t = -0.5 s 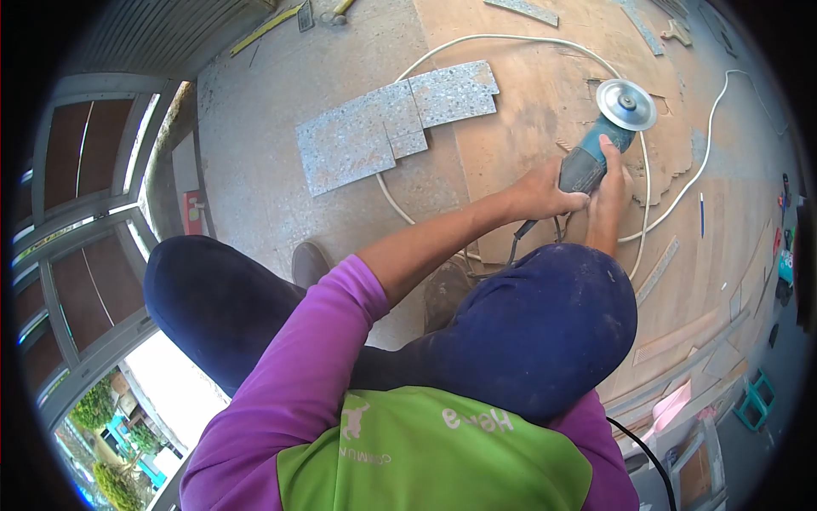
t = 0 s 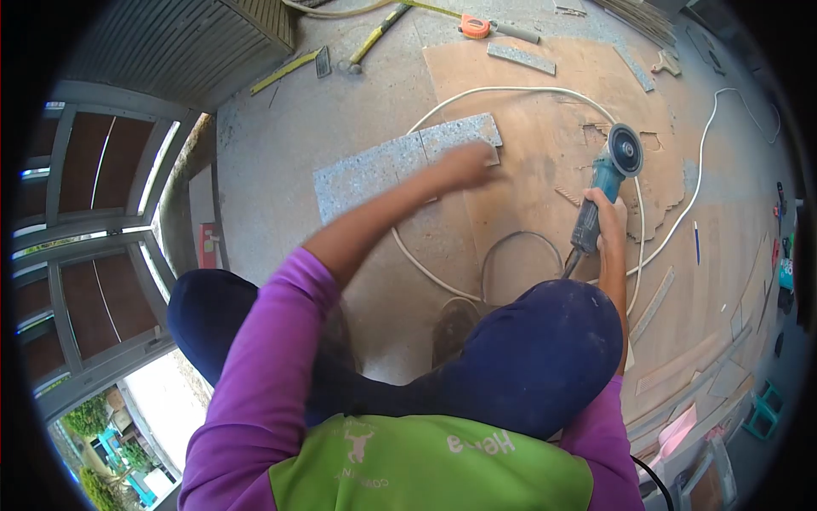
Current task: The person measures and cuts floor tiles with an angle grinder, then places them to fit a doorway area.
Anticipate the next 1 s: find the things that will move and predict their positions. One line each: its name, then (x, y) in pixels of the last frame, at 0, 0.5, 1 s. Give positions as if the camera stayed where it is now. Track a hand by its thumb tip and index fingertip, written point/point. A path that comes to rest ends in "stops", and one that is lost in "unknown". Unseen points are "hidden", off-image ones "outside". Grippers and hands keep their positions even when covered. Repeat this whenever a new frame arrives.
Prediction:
left hand: (505, 182)/(488, 163) (385, 158)/(371, 152) (380, 164)/(374, 155)
right hand: (588, 193)/(593, 195) (584, 203)/(590, 206) (583, 206)/(601, 210)

